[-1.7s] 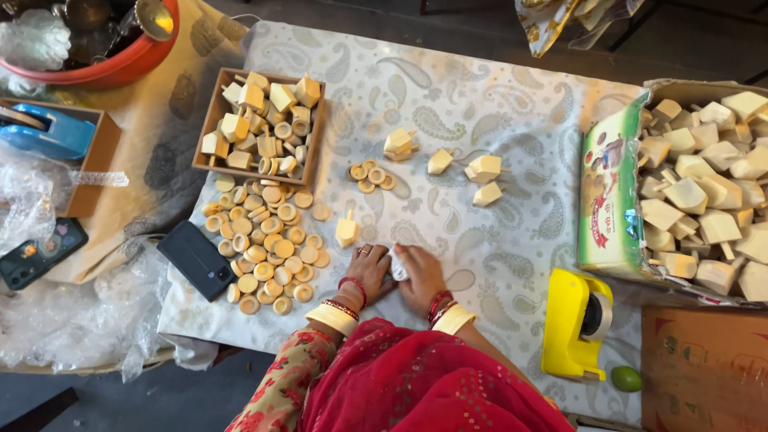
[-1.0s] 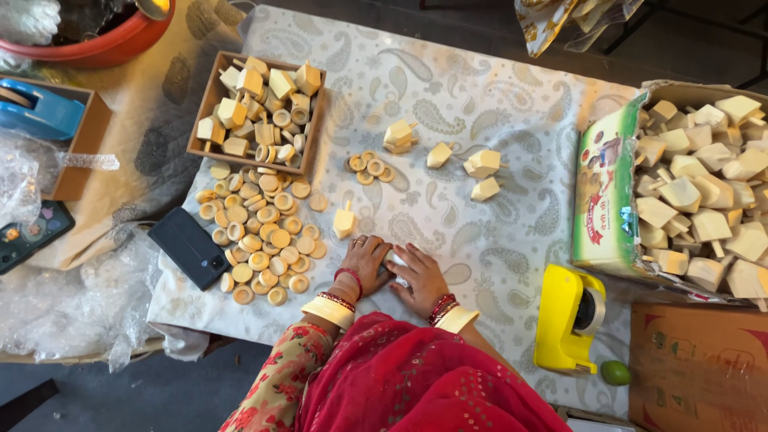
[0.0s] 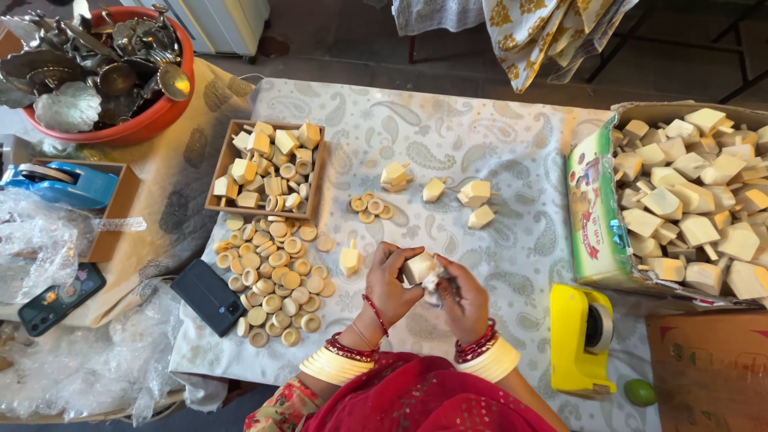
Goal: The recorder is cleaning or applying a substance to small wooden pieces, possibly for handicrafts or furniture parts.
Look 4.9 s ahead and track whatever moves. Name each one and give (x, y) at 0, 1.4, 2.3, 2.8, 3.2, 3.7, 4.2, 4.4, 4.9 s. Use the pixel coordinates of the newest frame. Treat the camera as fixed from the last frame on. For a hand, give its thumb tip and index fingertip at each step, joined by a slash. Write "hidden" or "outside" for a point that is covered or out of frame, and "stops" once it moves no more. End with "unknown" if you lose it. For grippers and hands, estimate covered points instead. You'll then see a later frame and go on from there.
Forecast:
white wiping cloth: (436, 283) (435, 291) (446, 290) (429, 297) (445, 284) (446, 298) (444, 302) (454, 309) (454, 302)
wooden spinning top: (419, 268) (429, 304) (432, 298) (444, 305) (455, 311) (445, 321) (436, 311) (448, 331) (445, 317)
left hand: (424, 282)/(419, 249) (436, 317)/(427, 283) (437, 304)/(426, 300) (430, 300)/(428, 301) (444, 311)/(434, 310) (440, 307)/(428, 306) (436, 300)/(427, 300) (444, 317)/(432, 310) (435, 302)/(427, 302)
right hand: (440, 282)/(437, 259) (439, 294)/(432, 280) (458, 290)/(448, 279) (439, 295)/(433, 283) (455, 287)/(438, 294) (457, 283)/(434, 290) (457, 287)/(444, 281) (453, 289)/(440, 301) (461, 282)/(435, 294)

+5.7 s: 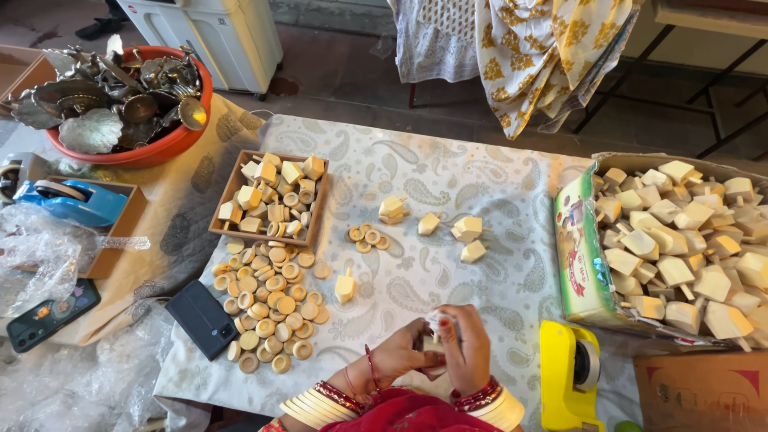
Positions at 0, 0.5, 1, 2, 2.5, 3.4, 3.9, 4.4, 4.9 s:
white wiping cloth: (436, 322) (428, 325) (413, 321) (460, 342) (448, 326) (446, 308) (449, 326) (455, 331) (457, 336)
wooden spinning top: (432, 348) (399, 327) (399, 327) (431, 320) (423, 313) (444, 247) stops
left hand: (441, 352)/(442, 330) (392, 304)/(404, 307) (402, 318)/(403, 316) (430, 340)/(431, 314) (419, 325)/(408, 293) (388, 337)/(388, 334) (386, 334)/(389, 329) (325, 312)/(312, 291) (359, 291)/(344, 280)
right hand: (448, 315)/(448, 307) (440, 337)/(424, 320) (427, 341)/(408, 313) (466, 330)/(455, 327) (438, 323)/(438, 318) (447, 284)/(449, 284) (443, 305)/(440, 307) (448, 307)/(444, 311) (448, 309)/(445, 314)

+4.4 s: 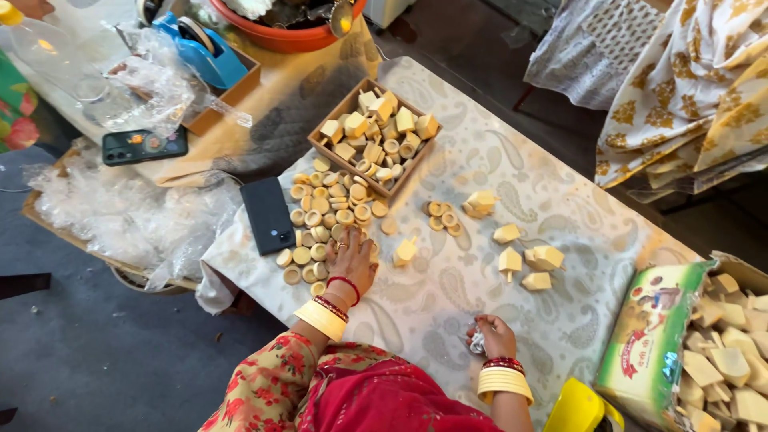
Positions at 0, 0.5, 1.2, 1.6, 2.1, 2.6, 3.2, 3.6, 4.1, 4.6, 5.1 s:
white wiping cloth: (478, 342) (475, 347) (467, 324) (478, 335) (487, 331) (493, 330) (498, 337) (489, 343) (490, 334) (510, 326) (507, 331)
wooden spinning top: (406, 251) (410, 251) (442, 315) (458, 327) (471, 323) (484, 342) (473, 333) (466, 332) (468, 329) (480, 312) (476, 302)
left hand: (374, 267)/(370, 242) (411, 263)/(400, 246) (443, 297)/(440, 322) (464, 321)/(458, 333) (470, 308)/(470, 321) (469, 348)/(486, 332) (468, 348)/(484, 325) (465, 313)/(468, 316) (469, 354)/(481, 318) (472, 321)/(481, 289) (469, 309)/(478, 284)
right hand: (481, 318)/(476, 319) (479, 319)/(472, 322) (470, 334)/(476, 308) (486, 333)/(481, 311) (508, 329)/(499, 315) (500, 329)/(486, 320) (507, 333)/(499, 321) (500, 337)/(493, 323) (502, 323)/(492, 310) (526, 324)/(514, 308) (495, 332)/(512, 313)

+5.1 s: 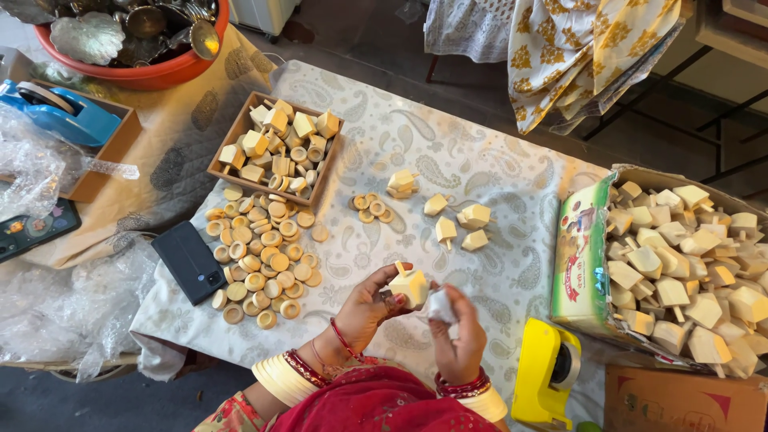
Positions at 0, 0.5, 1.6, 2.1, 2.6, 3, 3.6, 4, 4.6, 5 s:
white wiping cloth: (440, 306) (428, 299) (409, 317) (400, 324) (393, 323) (413, 298) (397, 310) (414, 299) (434, 307) (408, 325)
wooden spinning top: (409, 287) (407, 298) (400, 292) (400, 289) (396, 294) (395, 295) (400, 284) (405, 286) (416, 298) (398, 306)
left hand: (403, 296)/(408, 268) (411, 298)/(422, 274) (381, 260)/(409, 270) (382, 259)/(408, 268) (394, 276)/(398, 273) (389, 260)/(404, 274) (378, 262)/(401, 271) (390, 270)/(397, 274) (403, 280)/(408, 294) (395, 293)/(393, 293)
right hand: (431, 310)/(440, 287) (429, 312)/(430, 290) (415, 330)/(412, 316) (405, 338)/(402, 324) (401, 334)/(396, 322) (416, 312)/(416, 294) (401, 322)/(395, 307) (421, 312)/(419, 295) (427, 312)/(432, 307) (393, 325)/(407, 291)

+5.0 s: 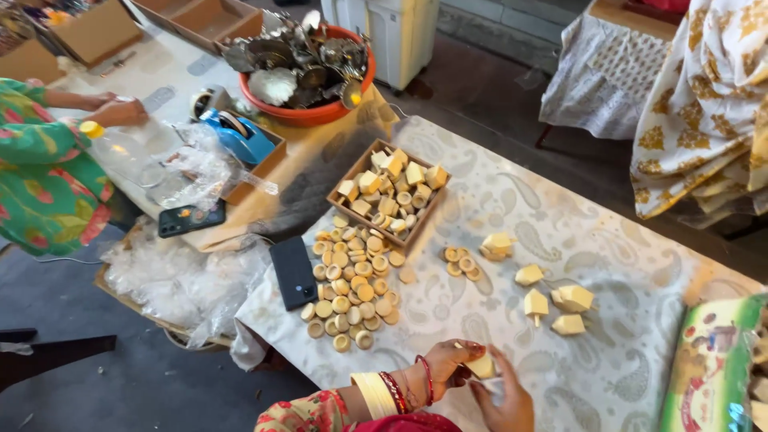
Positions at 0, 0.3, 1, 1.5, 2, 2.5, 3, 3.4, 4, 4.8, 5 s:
white wiping cloth: (490, 386) (495, 380) (586, 356) (580, 360) (525, 390) (525, 384) (519, 382) (516, 382) (511, 382) (514, 378) (515, 377)
wooden spinning top: (481, 362) (486, 356) (576, 323) stops
wooden spinning top: hidden hidden hidden hidden hidden hidden hidden hidden hidden (399, 246) (409, 293)
left hand: (480, 349)/(478, 348) (458, 341)/(453, 338) (441, 346)/(437, 350) (437, 347)/(434, 340) (435, 345)/(439, 339) (384, 314)/(376, 294) (405, 272)/(398, 260) (401, 243)/(386, 202) (402, 237)/(388, 205) (405, 251)/(393, 239) (406, 300)/(407, 288)
right hand: (473, 382)/(494, 350) (480, 369)/(494, 351) (573, 337)/(599, 337) (556, 361)/(584, 348) (514, 386)/(528, 375) (515, 384)/(529, 370) (512, 382)/(526, 367) (507, 383)/(523, 369) stops

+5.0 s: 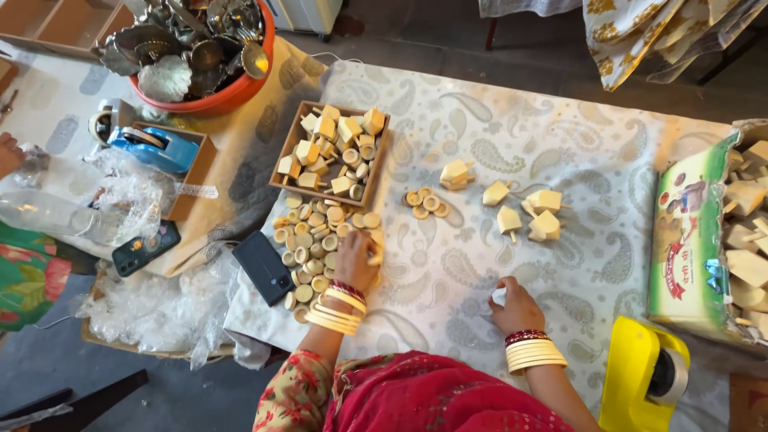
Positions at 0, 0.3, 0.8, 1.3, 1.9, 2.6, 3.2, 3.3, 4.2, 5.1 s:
white wiping cloth: (499, 296) (501, 299) (499, 298) (423, 287) (454, 283) (536, 313) (537, 324) (521, 336) hidden (487, 311)
wooden spinning top: (373, 250) (390, 266) (394, 259) (383, 272) (443, 290) (490, 318) (482, 344) (478, 345) (495, 323) (479, 315)
small wooden disc: hidden (401, 298) (389, 269) stops
left hand: (373, 258)/(369, 246) (382, 288)/(392, 276) (392, 268)/(395, 247) (388, 271)/(375, 259) (442, 275)/(451, 271) (489, 341)/(491, 298) (483, 372)/(499, 330) (480, 347)/(493, 322) (486, 361)/(489, 307) (479, 334)/(486, 308)
right hand: (490, 302)/(501, 287) (491, 304)/(502, 287) (490, 302)/(502, 286) (422, 304)/(419, 273) (477, 310)/(467, 284) (526, 335)/(537, 323) (525, 343)/(537, 324) (513, 355)/(521, 353) unknown

